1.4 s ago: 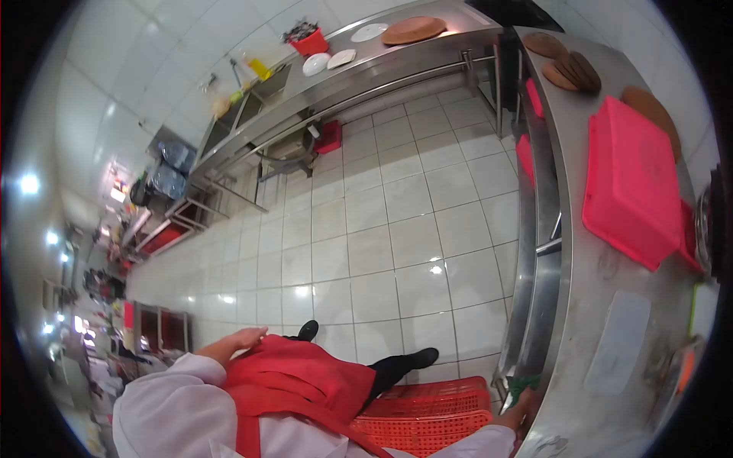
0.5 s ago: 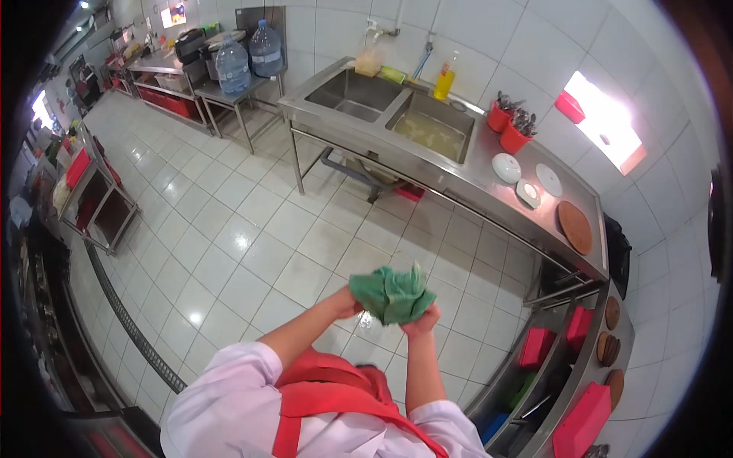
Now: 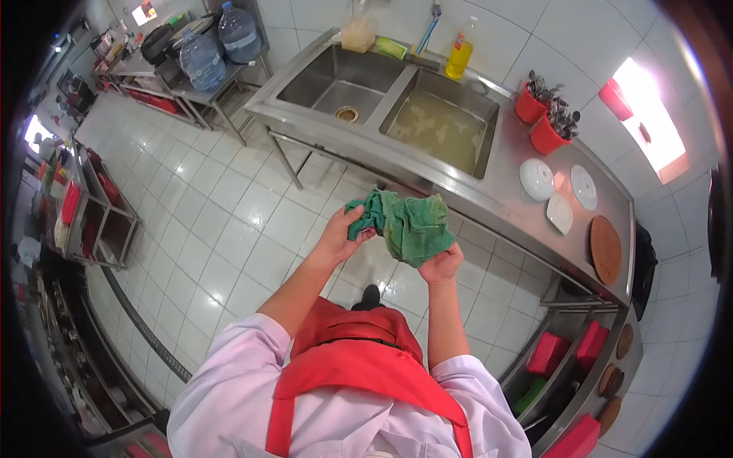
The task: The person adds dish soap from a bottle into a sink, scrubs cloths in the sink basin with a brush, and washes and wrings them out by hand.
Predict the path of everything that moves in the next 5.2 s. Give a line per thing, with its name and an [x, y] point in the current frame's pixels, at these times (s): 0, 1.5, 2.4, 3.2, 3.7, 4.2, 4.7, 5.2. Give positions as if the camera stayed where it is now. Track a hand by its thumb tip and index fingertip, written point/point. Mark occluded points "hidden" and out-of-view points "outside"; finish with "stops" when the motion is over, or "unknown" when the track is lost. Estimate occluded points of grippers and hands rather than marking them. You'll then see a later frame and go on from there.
teal cloth: [366, 214] [447, 92] [427, 146] [425, 151] [427, 156] [376, 64] [367, 52] [375, 58]
green cloth: [417, 227] hidden hidden hidden hidden [426, 162] stops
left hand: [358, 206]/[368, 203] [426, 85]/[433, 82] [413, 149]/[419, 132] [421, 131]/[418, 145] [431, 129]/[421, 140] [358, 57]/[360, 53] [346, 31]/[349, 29] [364, 52]/[364, 51]
right hand: [446, 238]/[431, 222] [469, 70]/[473, 66] [431, 156]/[426, 134] [426, 140]/[429, 138] [429, 138]/[425, 143] [397, 53]/[397, 53] [385, 42]/[388, 48] [378, 35]/[378, 35]

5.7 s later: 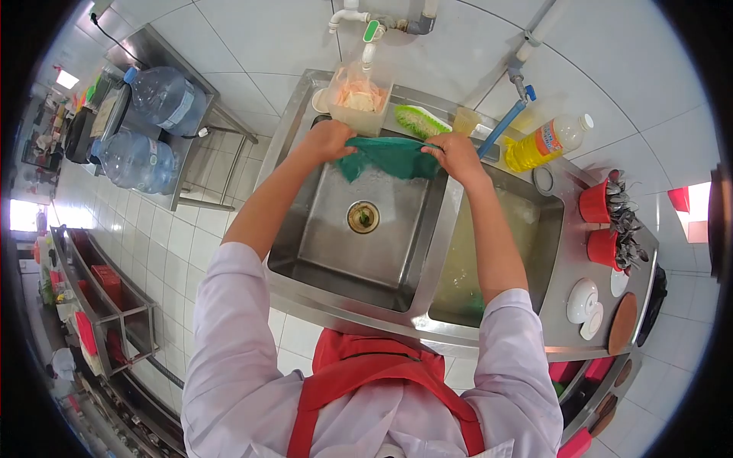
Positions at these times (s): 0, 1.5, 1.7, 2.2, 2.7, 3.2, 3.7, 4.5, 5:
teal cloth: [389, 156] [373, 190] stops
green cloth: [474, 301] [475, 284] [458, 251] [375, 221] [377, 239] [335, 218] [343, 244] [360, 250] [360, 250]
yellow dish soap bottle: [546, 142] [546, 142] [546, 142] [546, 142] [546, 142] [546, 142] [546, 142] [546, 144] [532, 204]
white bottle cap: [588, 121] [588, 121] [588, 121] [588, 121] [588, 121] [588, 121] [588, 121] [584, 120] [574, 207]
left hand: [350, 151]/[346, 141] [421, 275]/[422, 252] [460, 266]/[469, 232] [346, 188]/[344, 193] [360, 228]/[371, 211] [300, 217]/[313, 211] [293, 245]/[303, 235] [451, 216]/[443, 213] [540, 232]/[525, 180]
right hand: [424, 152]/[428, 146] [487, 288]/[481, 280] [479, 274]/[474, 265] [422, 224]/[421, 221] [395, 245]/[395, 231] [382, 232]/[380, 226] [390, 250]/[393, 244] [577, 119]/[585, 115] [566, 193]/[581, 193]

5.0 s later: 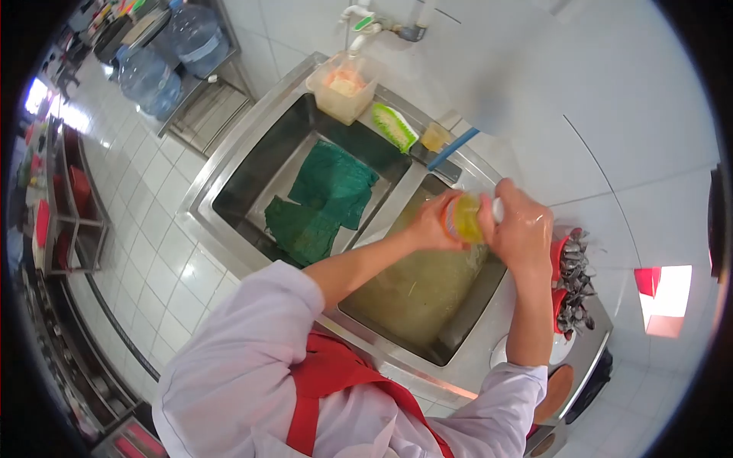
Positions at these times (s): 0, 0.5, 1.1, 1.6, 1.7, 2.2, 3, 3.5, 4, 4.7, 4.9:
yellow dish soap bottle: [467, 218] [335, 275] [335, 282] [362, 241] [365, 227] [364, 200] [378, 193] [385, 227] [391, 235] [414, 223] [440, 210]
white bottle cap: [497, 210] hidden hidden hidden hidden hidden [367, 121] [377, 215] [405, 219] [445, 198] [494, 189]
left hand: [467, 246]/[463, 188] [335, 283]/[345, 267] [337, 286]/[340, 273] [364, 247]/[367, 226] [368, 229]/[370, 209] [359, 190]/[362, 184] [370, 223]/[362, 180] [377, 253]/[375, 209] [391, 256]/[378, 215] [398, 259]/[384, 214] [347, 277]/[351, 243]
right hand: [488, 190]/[507, 195] [316, 197]/[317, 198] [311, 268]/[322, 243] [348, 214]/[360, 199] [352, 194]/[364, 186] [345, 162]/[356, 162] [375, 134]/[383, 117] [396, 227]/[389, 200] [389, 214]/[419, 216] [435, 186]/[449, 189] [479, 173]/[491, 173]

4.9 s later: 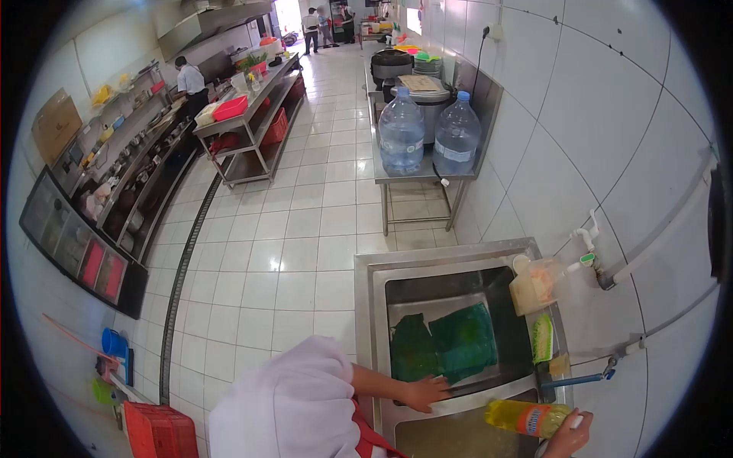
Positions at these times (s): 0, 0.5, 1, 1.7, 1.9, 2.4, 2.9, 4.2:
yellow dish soap bottle: [530, 418] [578, 419] stops
white bottle cap: [576, 423] [616, 417] stops
left hand: [427, 412]/[452, 395] [404, 407]/[421, 392] [405, 404]/[420, 390] outside/[415, 455] [419, 454]/[421, 448] [431, 449]/[437, 443] unknown
right hand: [576, 409]/[580, 412] [618, 411]/[622, 415] [586, 431]/[584, 435] [429, 456]/[432, 456] outside [453, 456]/[453, 454] unknown

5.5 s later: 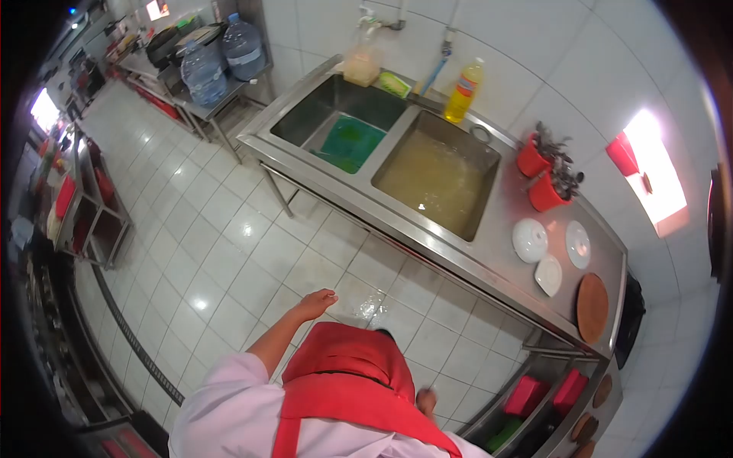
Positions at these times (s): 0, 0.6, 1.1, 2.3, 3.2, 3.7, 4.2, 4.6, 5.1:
green and white scrub brush: [395, 84] [395, 84] [385, 78] [336, 126] [341, 134] [360, 123] [371, 125] [375, 129] [343, 131]
left hand: [336, 297]/[333, 294] [295, 174]/[296, 172] [332, 113]/[333, 114] [330, 149]/[326, 134] stops
right hand: [414, 391]/[415, 392] [397, 95]/[405, 83] [386, 87]/[396, 79] [339, 137]/[341, 121] [345, 144]/[349, 131] [353, 132]/[356, 119] [362, 132]/[370, 121] [361, 136]/[372, 129] [346, 136]/[355, 131]

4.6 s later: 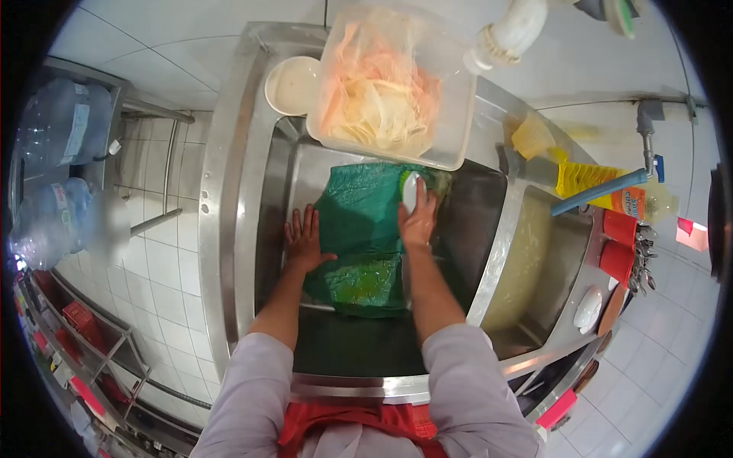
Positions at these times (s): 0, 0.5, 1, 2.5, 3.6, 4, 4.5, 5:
teal cloth: [369, 208] [375, 206] [374, 202] [350, 210] [352, 209] stops
green and white scrub brush: [411, 191] [349, 218] [365, 221] [406, 193] [399, 192] [419, 191] [335, 202] [356, 207]
left hand: [334, 254]/[313, 207] [332, 258]/[312, 211] [333, 257]/[313, 210] [330, 274]/[298, 231] [331, 272]/[301, 230] unknown
right hand: [388, 214]/[404, 190] [360, 228]/[373, 207] [369, 237]/[371, 213] [377, 214]/[378, 198] [381, 207]/[390, 188] [398, 208]/[406, 192] [359, 212]/[367, 188] [361, 226]/[364, 204]

